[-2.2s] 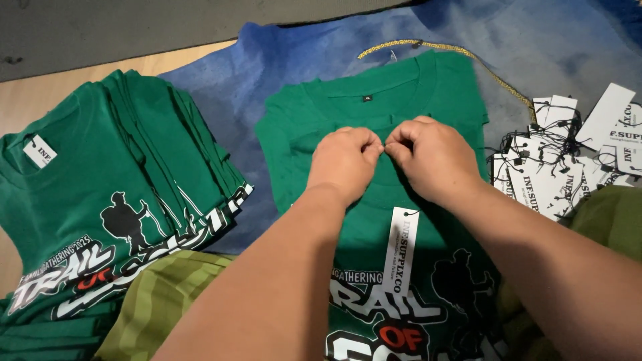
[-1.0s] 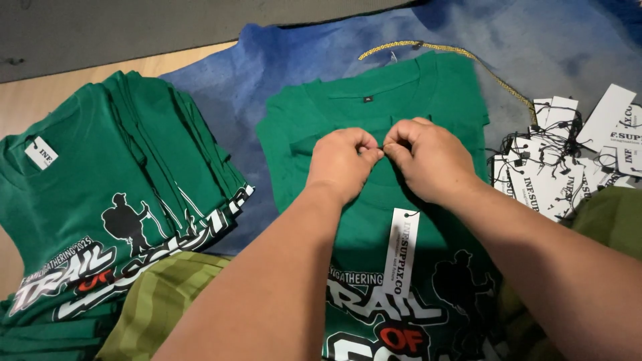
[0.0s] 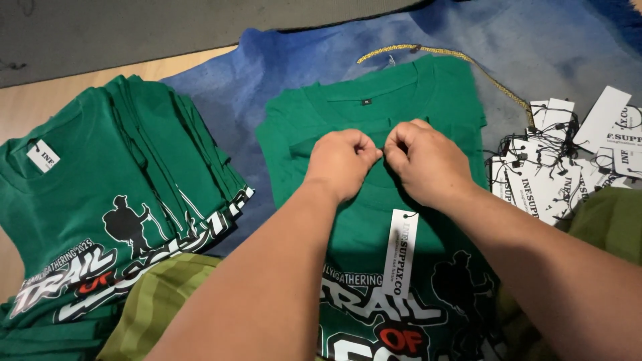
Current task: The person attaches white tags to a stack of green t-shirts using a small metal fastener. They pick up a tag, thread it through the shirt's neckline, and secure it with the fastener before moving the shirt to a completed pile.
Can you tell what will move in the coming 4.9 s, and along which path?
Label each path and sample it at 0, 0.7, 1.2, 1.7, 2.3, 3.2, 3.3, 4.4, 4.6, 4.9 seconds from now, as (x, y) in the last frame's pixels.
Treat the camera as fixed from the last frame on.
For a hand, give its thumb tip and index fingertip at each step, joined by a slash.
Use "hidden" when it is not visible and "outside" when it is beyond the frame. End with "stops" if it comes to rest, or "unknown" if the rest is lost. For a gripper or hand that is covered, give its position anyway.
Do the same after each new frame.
white hang tag with black string: (400, 253) (400, 252) (402, 253) (401, 253) (401, 251) (401, 253) (401, 251) (395, 216) (395, 212) (395, 209)
left hand: (368, 154)/(372, 162) (372, 145)/(372, 156) (375, 143)/(375, 156) (375, 146)/(375, 155) (373, 146)/(376, 151) (368, 138)/(370, 149) (362, 132)/(365, 143) (332, 239)/(334, 252) (331, 235)/(335, 244) (335, 239)/(341, 249)
right hand: (390, 151)/(396, 159) (394, 149)/(396, 155) (392, 154)/(394, 157) (395, 149)/(396, 158) (394, 146)/(395, 155) (392, 152)/(391, 157) (392, 150)/(390, 155) (384, 220)/(420, 223) (396, 224)/(418, 213) (397, 210)/(412, 210)

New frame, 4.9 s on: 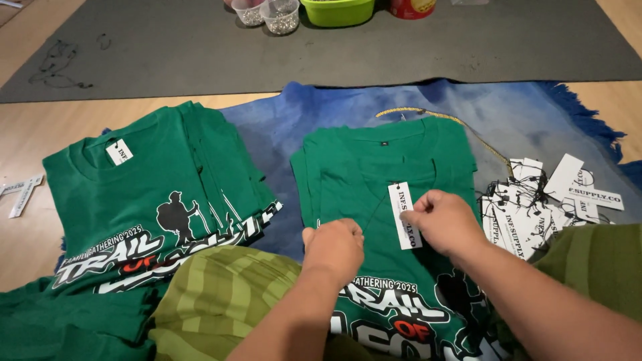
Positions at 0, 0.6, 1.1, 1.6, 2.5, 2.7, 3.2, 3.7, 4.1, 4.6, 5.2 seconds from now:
white hang tag with black string: (404, 216) (392, 209) (400, 186) (404, 185) (397, 196) (394, 197) (395, 194) (397, 193) (394, 186) stops
left hand: (355, 236)/(358, 247) (390, 239)/(389, 239) (365, 222)/(379, 214) (384, 227)/(384, 224) (370, 210)/(373, 182) (356, 225)/(352, 192) (390, 219)/(397, 196) (391, 194)/(382, 192) (391, 187)/(383, 201) (381, 194)/(376, 185) (383, 201)/(383, 202)
right hand: (405, 218)/(416, 220) (390, 207)/(397, 213) (403, 188)/(407, 188) (393, 194)/(406, 192) (417, 193)/(409, 180) (417, 194)/(413, 189) (412, 187)/(413, 185) (410, 226)/(418, 225) (408, 245)/(420, 241) (413, 231)/(415, 229) (401, 199)/(405, 204)

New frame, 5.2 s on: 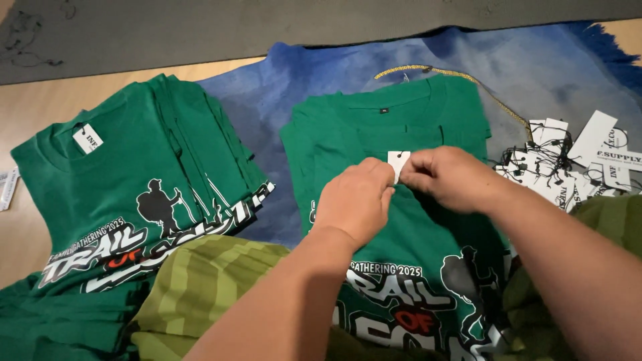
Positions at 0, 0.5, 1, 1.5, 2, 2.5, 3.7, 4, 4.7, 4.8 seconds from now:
white hang tag with black string: (398, 164) (396, 166) (396, 166) (396, 166) (395, 163) (394, 176) (51, 122) (67, 127) (72, 133) (72, 133)
green printed t-shirt: (404, 250) (404, 250) (402, 247) (402, 242) (402, 242) (401, 257) (105, 188) (121, 191) (104, 199) (103, 199)
left hand: (387, 187)/(386, 189) (368, 186)/(371, 177) (335, 142)/(337, 131) (323, 140)/(337, 127) (340, 161)/(325, 137) (335, 216)/(336, 209) (26, 225)/(50, 234) (76, 242)/(64, 227) (51, 258)/(58, 237) (53, 258)/(60, 236)
right hand: (408, 182)/(413, 187) (437, 174)/(423, 162) (453, 169)/(459, 131) (455, 168)/(456, 147) (457, 164)/(457, 151) (467, 233)/(461, 207) (130, 167)/(148, 141) (154, 186)/(179, 165) (173, 214)/(190, 183) (171, 214)/(191, 186)

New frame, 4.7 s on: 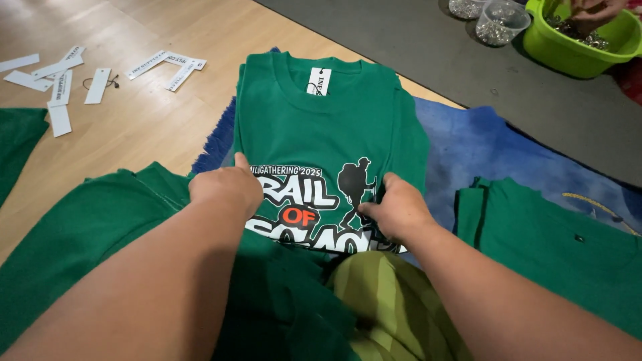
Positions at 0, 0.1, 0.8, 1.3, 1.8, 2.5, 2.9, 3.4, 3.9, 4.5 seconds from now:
green printed t-shirt: (314, 158) (314, 158) (326, 167) stops
green printed t-shirt: (557, 256) (557, 256) (557, 256) (557, 256) (539, 303) (545, 302) (546, 308) (543, 303) (535, 355) outside
left hand: (237, 179)/(236, 157) (237, 179)/(237, 157) (430, 240)/(422, 206) (485, 317)/(469, 299) (502, 310)/(484, 304) (524, 316)/(527, 312) (533, 318)/(492, 272) (524, 313)/(528, 294) outside outside/(580, 353)
right hand: (361, 210)/(381, 189) (361, 209)/(382, 192) (517, 314)/(550, 278) outside outside outside outside outside outside outside

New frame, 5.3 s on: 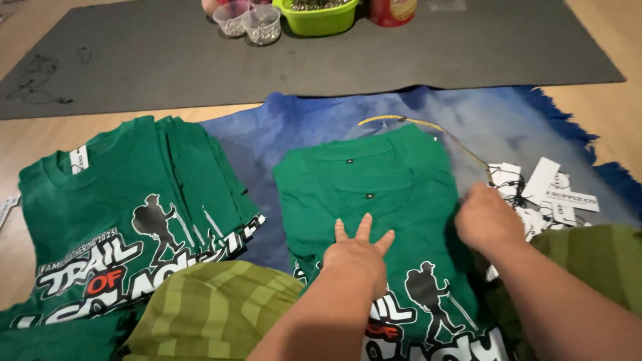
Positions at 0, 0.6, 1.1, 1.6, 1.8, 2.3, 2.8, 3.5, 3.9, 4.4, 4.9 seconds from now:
white hang tag with black string: hidden (415, 221) (392, 217) (430, 190) (436, 179) (470, 148) (417, 148) (411, 153) stops
left hand: (374, 285)/(387, 234) (364, 262)/(365, 258) (363, 267)/(357, 274) (348, 265)/(349, 273) (349, 253)/(349, 261) (364, 206)/(365, 213) (381, 192)/(373, 192) (365, 193)/(359, 189) (364, 189)/(357, 193) stops
right hand: (470, 208)/(473, 207) (377, 263)/(377, 261) (373, 262)/(372, 260) (416, 226)/(406, 223) (438, 203)/(431, 197) (451, 186)/(439, 177) (387, 201)/(381, 191) (385, 188)/(383, 186) (383, 192)/(381, 187) (380, 190)/(378, 188) (380, 196)/(380, 189)

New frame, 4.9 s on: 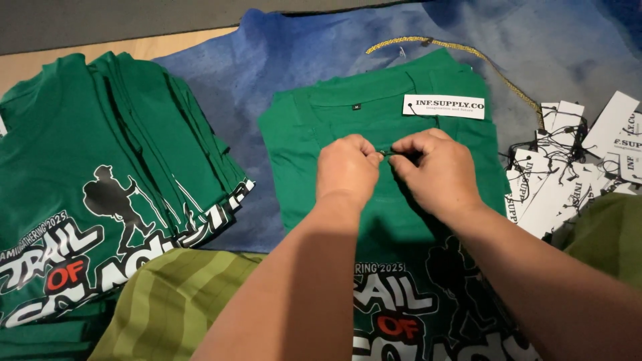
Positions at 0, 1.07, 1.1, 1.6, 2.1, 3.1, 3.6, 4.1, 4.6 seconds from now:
left hand: (373, 157)/(370, 162) (373, 157)/(378, 154) (374, 158)/(379, 155) (375, 160)/(376, 159) (369, 151)/(373, 160) (369, 153)/(377, 157) stops
right hand: (398, 161)/(397, 152) (393, 155)/(392, 154) (393, 155)/(393, 154) (394, 152)/(392, 157) (388, 154)/(387, 156) (391, 150)/(392, 159) (393, 148)/(394, 158) stops

